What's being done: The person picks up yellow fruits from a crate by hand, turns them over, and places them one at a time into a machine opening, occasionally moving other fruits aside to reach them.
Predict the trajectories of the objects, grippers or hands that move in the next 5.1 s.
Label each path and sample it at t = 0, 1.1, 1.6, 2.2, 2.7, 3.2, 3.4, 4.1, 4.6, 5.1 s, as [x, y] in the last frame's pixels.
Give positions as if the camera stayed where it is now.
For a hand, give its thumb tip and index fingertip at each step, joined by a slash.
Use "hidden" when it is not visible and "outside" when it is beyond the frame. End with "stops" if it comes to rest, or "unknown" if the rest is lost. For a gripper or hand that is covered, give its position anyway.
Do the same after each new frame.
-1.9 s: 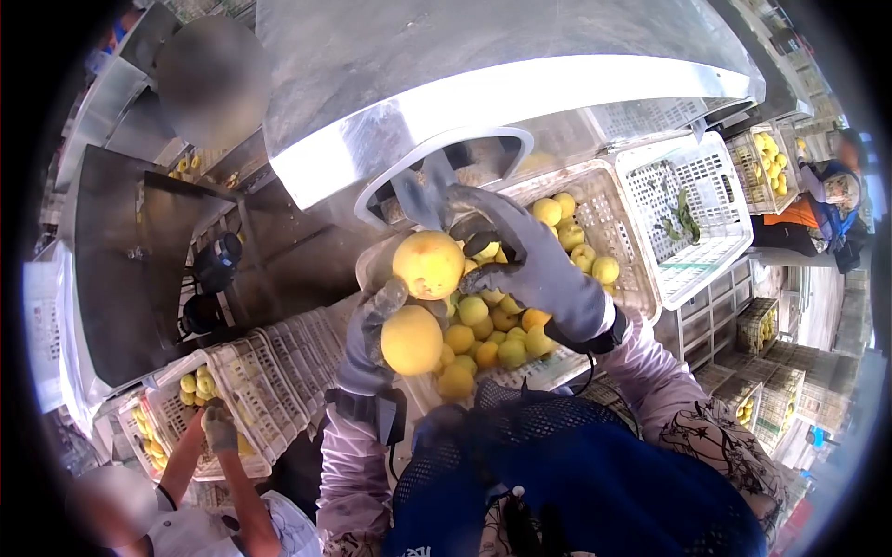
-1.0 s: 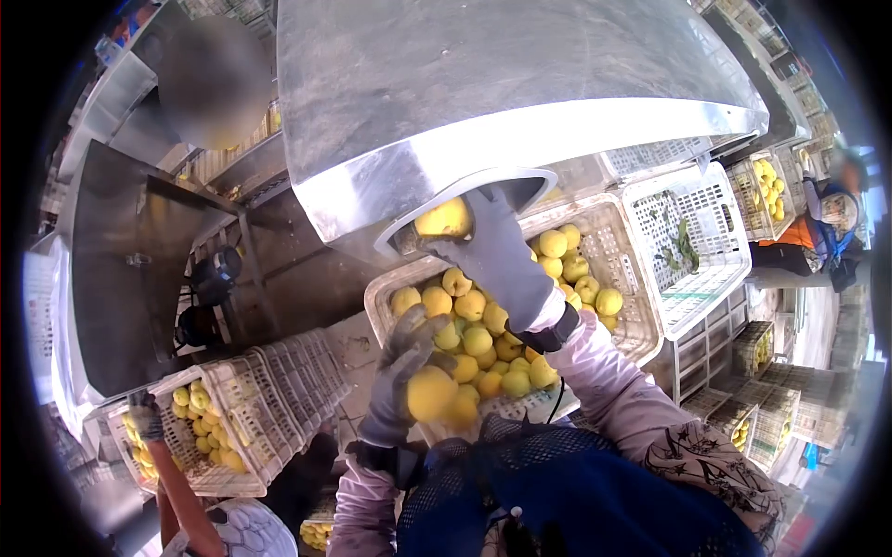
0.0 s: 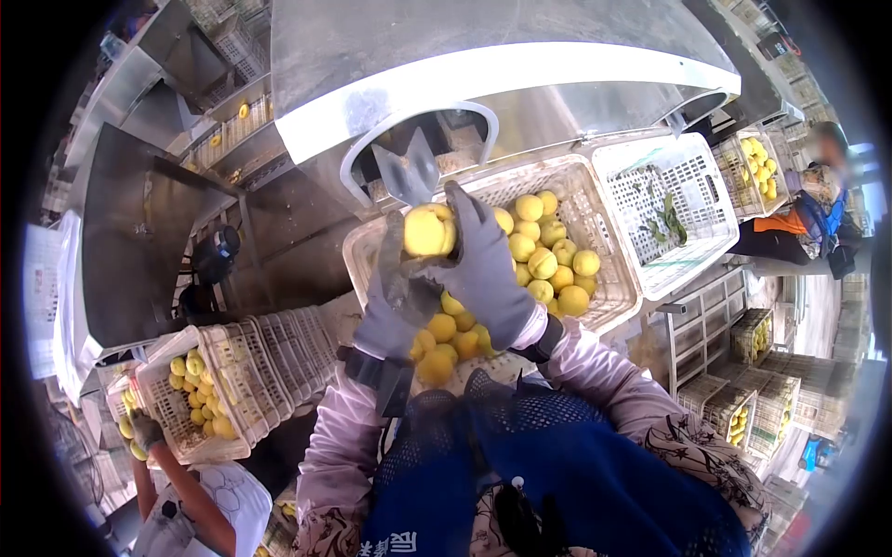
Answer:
yellow fruit: hidden [500, 263] [508, 246] [420, 233] [407, 164] hidden hidden hidden hidden hidden
yellow fruit: hidden hidden [474, 276] [400, 284] [376, 311] [394, 263] [420, 261] [410, 189] hidden hidden
left hand: [399, 222]/[433, 212] [481, 296]/[478, 259] [487, 294]/[470, 242] [417, 308]/[398, 240] [388, 331]/[373, 277] [366, 251]/[394, 238] [400, 262]/[410, 232] [394, 203]/[416, 200] [418, 321]/[418, 301] [504, 344]/[500, 314]
right hand: [422, 262]/[453, 181] [509, 287]/[499, 252] [514, 270]/[508, 219] [427, 262]/[422, 188] [385, 183]/[423, 137] [413, 295]/[410, 219] [425, 290]/[419, 216] [410, 214]/[420, 148] [384, 152]/[404, 137] [513, 345]/[513, 315]

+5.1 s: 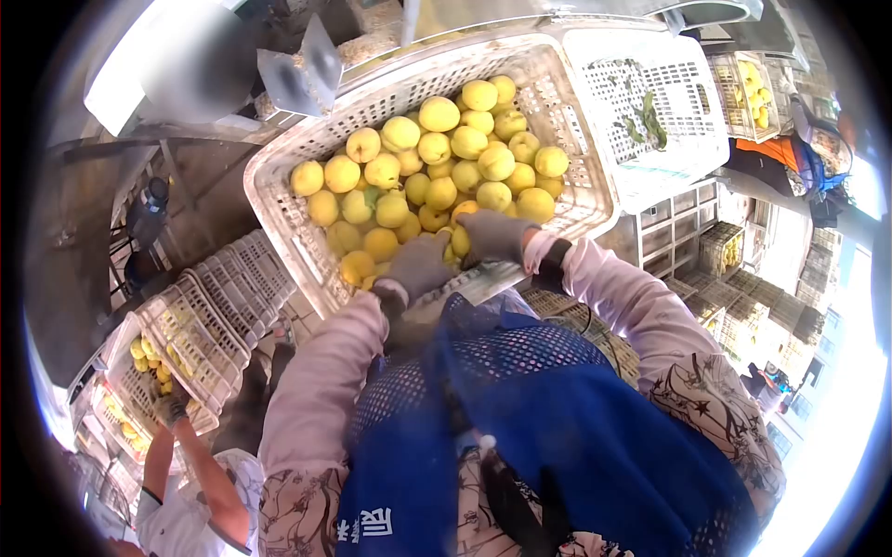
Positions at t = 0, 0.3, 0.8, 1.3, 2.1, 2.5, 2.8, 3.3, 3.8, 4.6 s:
yellow fruit: [461, 240] [480, 191] [352, 125] [286, 44] hidden hidden hidden hidden hidden hidden
greenish-yellow fruit: hidden [423, 224] [303, 198] [273, 266] [342, 196] [309, 93] [288, 37] hidden hidden hidden
yellow fruit: hidden hidden hidden hidden hidden hidden hidden hidden [466, 234] [428, 200]
left hand: [454, 261]/[447, 224] [429, 218]/[439, 200] [305, 181]/[307, 123] [269, 256]/[275, 216] [331, 193]/[322, 146] [267, 147]/[310, 150] [394, 287]/[380, 239] [389, 313]/[380, 293] [404, 225]/[398, 197] [326, 207]/[371, 176]
right hand: [464, 265]/[463, 226] [492, 215]/[470, 169] [352, 185]/[357, 60] [245, 66]/outside [352, 235]/[321, 144] [297, 131]/[318, 58] [263, 70]/[304, 5] [466, 231]/[451, 213] [484, 239]/[466, 217] [430, 248]/[424, 139]

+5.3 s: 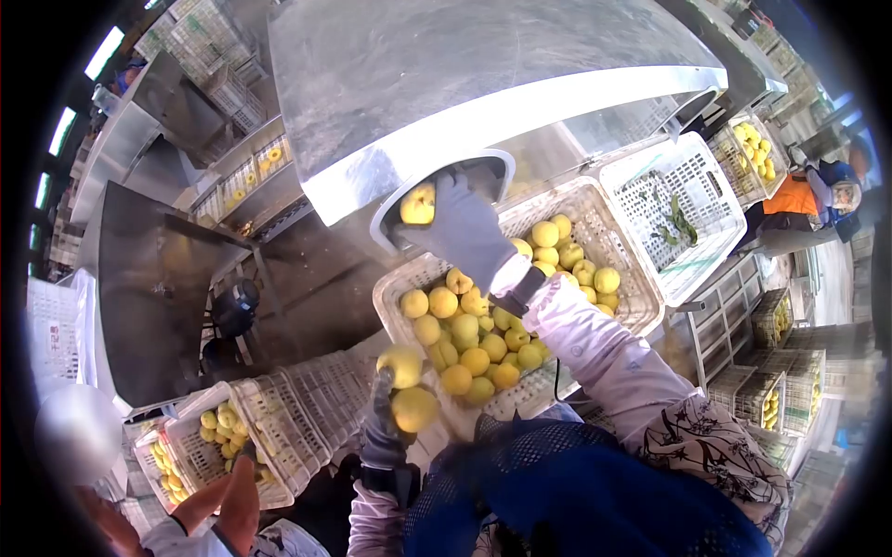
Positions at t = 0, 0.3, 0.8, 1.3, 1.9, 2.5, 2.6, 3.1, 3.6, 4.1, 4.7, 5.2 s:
yellow fruit: [400, 366] [402, 337] [463, 313] [455, 284] [420, 202] hidden hidden hidden hidden hidden hidden hidden
yellow fruit: [414, 409] [415, 386] [455, 373] [433, 349] [432, 368] [454, 295] [456, 288] [431, 223] hidden hidden hidden hidden
greenish-yellow fruit: hidden hidden hidden hidden hidden hidden hidden hidden hidden hidden [594, 298] [566, 300]
yellow fruit: hidden hidden hidden hidden hidden hidden hidden hidden hidden hidden [573, 326] [545, 318]
left hand: [378, 363]/[404, 351] [379, 339]/[412, 321] [458, 321]/[453, 290] [423, 303]/[428, 278] [432, 352]/[425, 318] [437, 302]/[430, 274] [455, 294]/[443, 268] [428, 319]/[420, 300] [495, 325]/[464, 297] [569, 320]/[578, 278] [582, 321]/[569, 283] [531, 320]/[539, 278]
right hand: [398, 225]/[440, 178] [420, 231]/[444, 195] [465, 347]/[456, 275] [465, 308]/[447, 251] [396, 215]/[435, 174] [461, 329]/[454, 255] [463, 322]/[460, 247] [403, 241]/[449, 193] [535, 283]/[557, 238] [595, 283]/[583, 264] [587, 301]/[572, 288] [558, 296]/[538, 284]

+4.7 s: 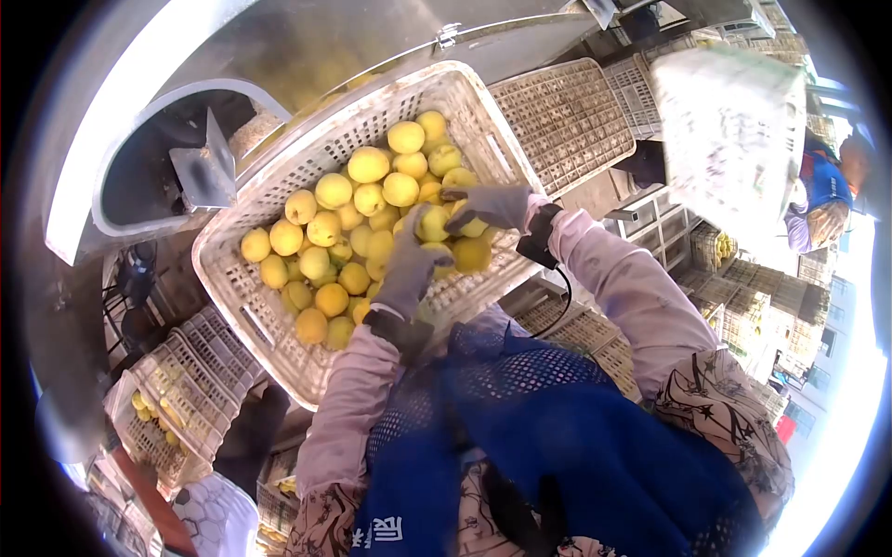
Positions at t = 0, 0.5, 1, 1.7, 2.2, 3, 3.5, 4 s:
greenish-yellow fruit: [470, 219] [422, 227] [307, 271] [234, 311] [202, 291] [191, 255] [194, 159] hidden
yellow fruit: hidden [387, 211] [257, 274] [186, 340] [161, 317] [157, 292] [203, 325] [213, 295]
yellow fruit: [435, 259] [394, 252] [280, 332] [241, 389] [196, 364] [195, 333] [232, 362] [246, 345]
left hand: [445, 252]/[431, 203] [377, 255]/[382, 202] [244, 298]/[265, 245] [174, 372]/[187, 293] [129, 338]/[168, 279] [140, 330]/[173, 267] [188, 343]/[216, 305] [225, 313]/[185, 264]
right hand: [459, 223]/[441, 206] [411, 222]/[385, 208] [306, 239]/[304, 241] [248, 332]/[201, 251] [190, 305]/[207, 241] [199, 287]/[181, 208] [176, 193]/[200, 126] [203, 321]/[182, 253]

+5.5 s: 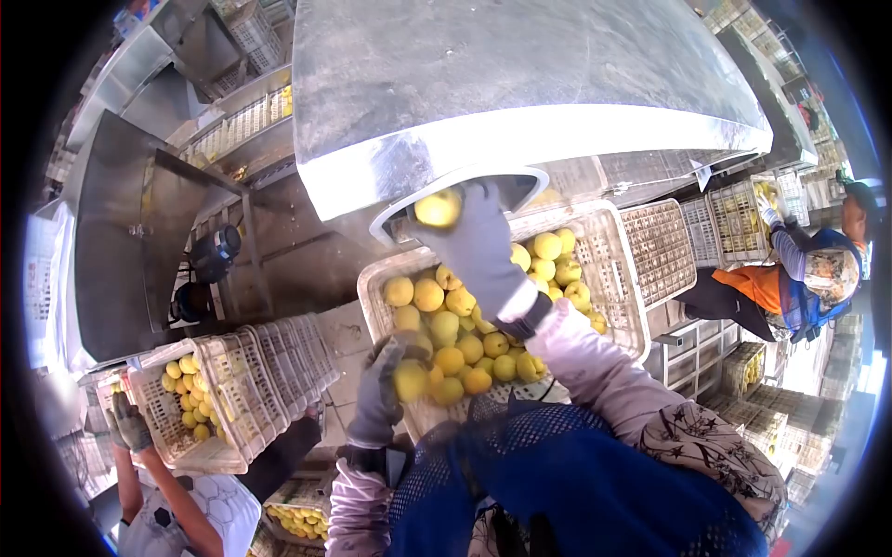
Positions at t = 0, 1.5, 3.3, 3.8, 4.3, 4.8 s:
yellow fruit: [410, 379] [457, 266] hidden hidden hidden hidden
yellow fruit: hidden hidden [535, 253] [513, 315] [525, 351] [483, 338]
yellow fruit: hidden hidden hidden hidden [447, 338] [415, 357]
yellow fruit: hidden hidden [519, 279] [497, 352] [441, 394] [415, 416]
left hand: [397, 344]/[413, 334] [426, 268]/[456, 266] [516, 283]/[518, 262] [502, 350]/[502, 326] [421, 350]/[449, 332] [390, 371]/[416, 345]
right hand: [408, 223]/[452, 176] [451, 303]/[466, 225] [537, 271]/[526, 238] [509, 300]/[491, 290] [548, 355]/[508, 315] [491, 365]/[471, 292]

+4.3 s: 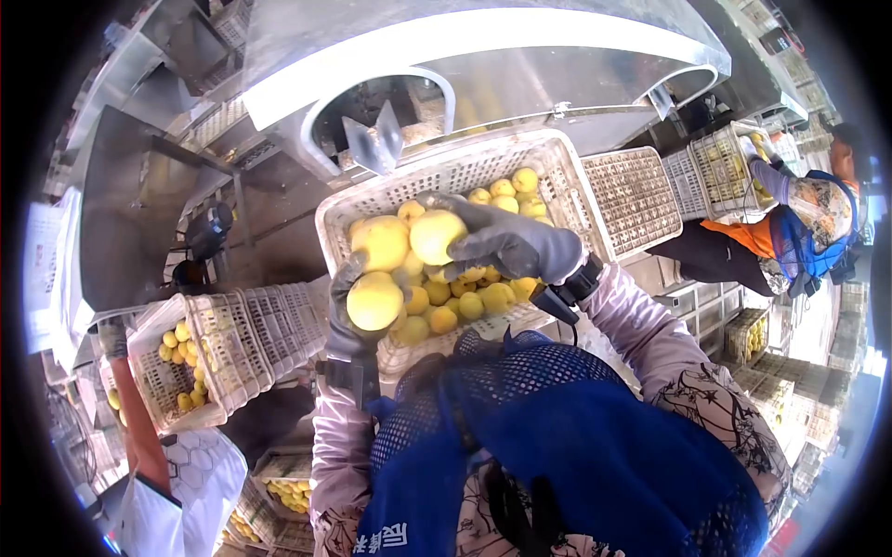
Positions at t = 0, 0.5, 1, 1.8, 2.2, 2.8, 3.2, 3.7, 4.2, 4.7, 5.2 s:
yellow fruit: [438, 237] [391, 221] [374, 190] hidden hidden hidden hidden hidden hidden hidden hidden
yellow fruit: [379, 244] [341, 252] [329, 218] [340, 231] [360, 218] [369, 131] hidden hidden hidden hidden hidden
yellow fruit: [375, 301] [342, 314] [333, 274] [342, 288] [354, 295] [339, 294] [342, 241] [382, 197] [362, 105] hidden hidden
yellow fruit: hidden hidden hidden hidden hidden hidden hidden hidden [408, 229] [452, 241] [513, 213]
left hand: [353, 253]/[383, 240] [315, 262]/[344, 244] [305, 228]/[334, 210] [314, 238]/[347, 228] [336, 233]/[372, 241] [323, 243]/[352, 228] [360, 227]/[343, 193] [355, 196]/[385, 183] [389, 274]/[395, 249] [448, 261]/[438, 233] [456, 218]/[461, 198]
right hand: [453, 231]/[426, 209] [393, 240]/[384, 184] [370, 216]/[375, 153] [357, 180]/[367, 129] [375, 246]/[372, 171] [354, 156]/[389, 105] [356, 185]/[380, 123] [378, 224]/[390, 159] [356, 134]/[391, 87] [452, 246]/[455, 222] [533, 187]/[501, 203]

